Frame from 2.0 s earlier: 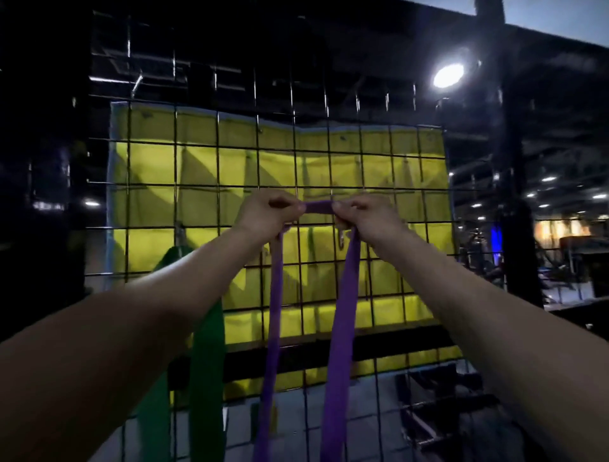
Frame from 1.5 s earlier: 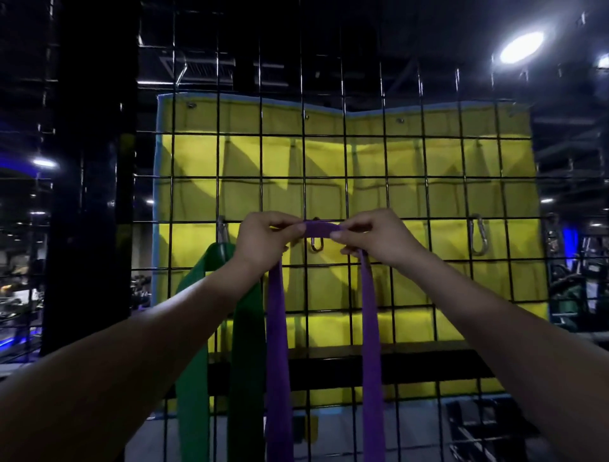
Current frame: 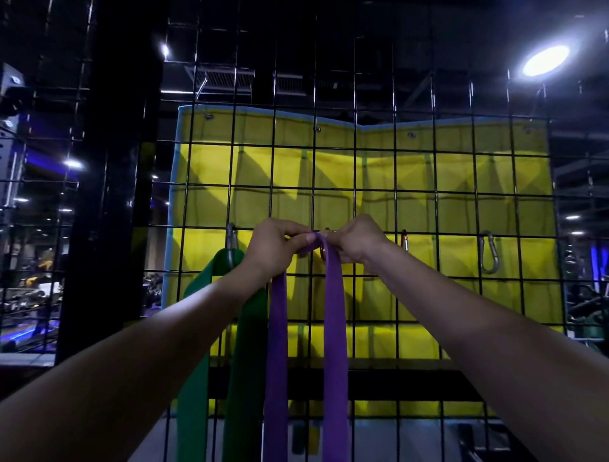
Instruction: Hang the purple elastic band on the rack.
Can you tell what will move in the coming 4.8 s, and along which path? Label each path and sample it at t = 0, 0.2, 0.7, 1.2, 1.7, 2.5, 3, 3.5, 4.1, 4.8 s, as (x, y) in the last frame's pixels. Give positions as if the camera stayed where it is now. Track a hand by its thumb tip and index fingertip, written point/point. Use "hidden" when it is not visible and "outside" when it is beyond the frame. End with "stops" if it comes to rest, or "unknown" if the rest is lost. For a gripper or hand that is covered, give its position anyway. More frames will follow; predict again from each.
purple elastic band: (335, 348) (330, 347) (340, 352) (346, 353) (354, 361) (351, 352) (350, 360) (350, 354) (352, 357) (358, 394)
left hand: (311, 232)/(313, 229) (313, 231)/(311, 233) (318, 248)/(323, 246) (321, 251)/(321, 254) (320, 255)/(328, 253) (326, 250)/(332, 246) (327, 253)/(329, 256) (322, 253)/(336, 244) (323, 254)/(335, 248) (316, 284)/(328, 249)
right hand: (314, 230)/(327, 241) (314, 229)/(329, 243) (319, 234)/(331, 252) (319, 229)/(331, 249) (322, 234)/(333, 251) (326, 237)/(331, 251) (326, 235)/(331, 251) (325, 234)/(330, 244) (328, 235)/(334, 249) (359, 267)/(340, 241)

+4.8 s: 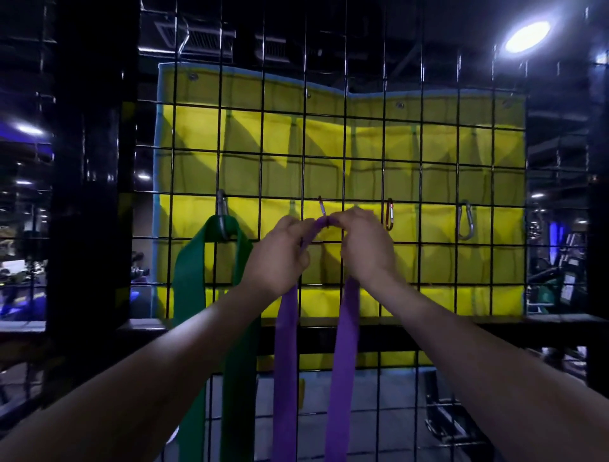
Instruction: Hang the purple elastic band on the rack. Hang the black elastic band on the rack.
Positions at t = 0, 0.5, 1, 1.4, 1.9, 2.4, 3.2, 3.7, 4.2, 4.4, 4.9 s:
purple elastic band: (344, 348) (286, 409) outside outside outside stops
left hand: (306, 249)/(318, 216) (304, 325)/(304, 259) (308, 383)/(307, 315) (311, 433)/(302, 357) outside outside outside outside outside outside (531, 405)/(569, 421)
right hand: (347, 234)/(329, 209) (352, 333)/(363, 296) (345, 377)/(347, 316) (331, 427)/(343, 361) outside outside outside outside outside outside outside

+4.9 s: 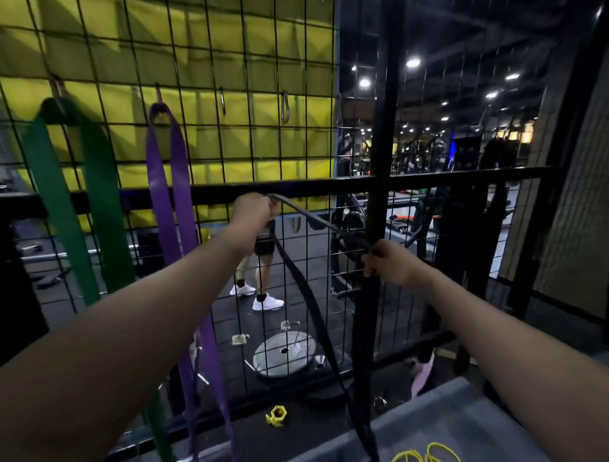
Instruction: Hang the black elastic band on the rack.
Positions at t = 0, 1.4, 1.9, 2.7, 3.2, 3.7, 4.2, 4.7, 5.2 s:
black elastic band: (314, 310) (237, 185) (234, 177) (232, 168) (238, 173) (250, 176) (248, 192) (256, 202) (268, 216)
left hand: (270, 204)/(278, 205) (213, 103)/(209, 100) (210, 96)/(207, 94) (212, 83)/(212, 81) (209, 85)/(211, 88) (217, 104)/(218, 108) (224, 115)/(225, 106) (229, 127)/(232, 107) (226, 171)/(222, 136)
right hand: (362, 256)/(367, 266) (235, 104)/(232, 112) (217, 97)/(222, 100) (215, 90)/(217, 95) (215, 89)/(217, 95) (219, 98)/(222, 101) (233, 128)/(226, 112) (247, 127)/(240, 104) (255, 167)/(253, 143)

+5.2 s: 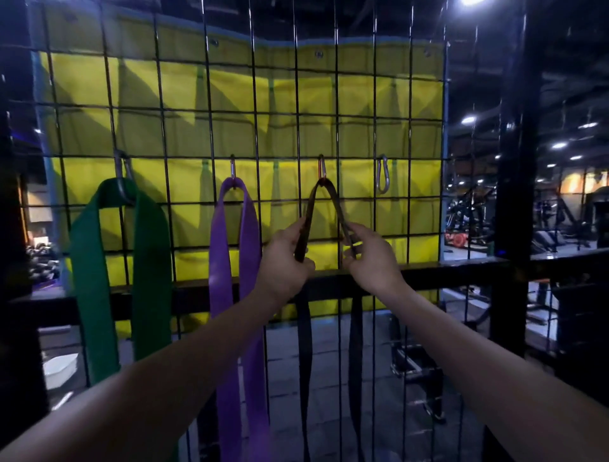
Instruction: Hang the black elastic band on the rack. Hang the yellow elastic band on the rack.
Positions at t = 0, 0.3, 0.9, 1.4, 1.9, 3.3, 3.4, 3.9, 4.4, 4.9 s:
black elastic band: (354, 314) (367, 341) (397, 372) (369, 418) outside (343, 250) stops
left hand: (308, 259)/(304, 214) (311, 313)/(303, 265) (276, 427)/(286, 407) outside outside outside outside outside outside outside
right hand: (346, 253)/(342, 220) (355, 302)/(350, 286) (417, 413)/(401, 398) outside outside outside outside outside outside outside

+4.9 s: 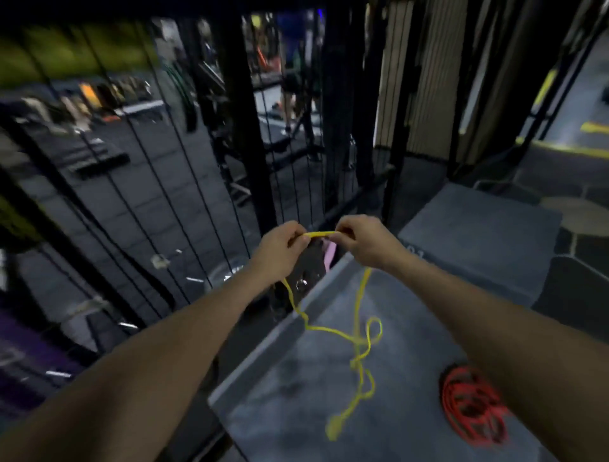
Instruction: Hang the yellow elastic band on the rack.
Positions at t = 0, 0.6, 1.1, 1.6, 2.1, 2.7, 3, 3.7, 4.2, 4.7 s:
thin yellow elastic band: (357, 338) (260, 154) (154, 62) (89, 19) (36, 8) outside outside (57, 13) (47, 4) (54, 12)
left hand: (307, 234)/(306, 243) outside outside outside outside outside outside outside outside outside
right hand: (326, 233)/(339, 240) outside outside outside outside outside outside outside outside outside

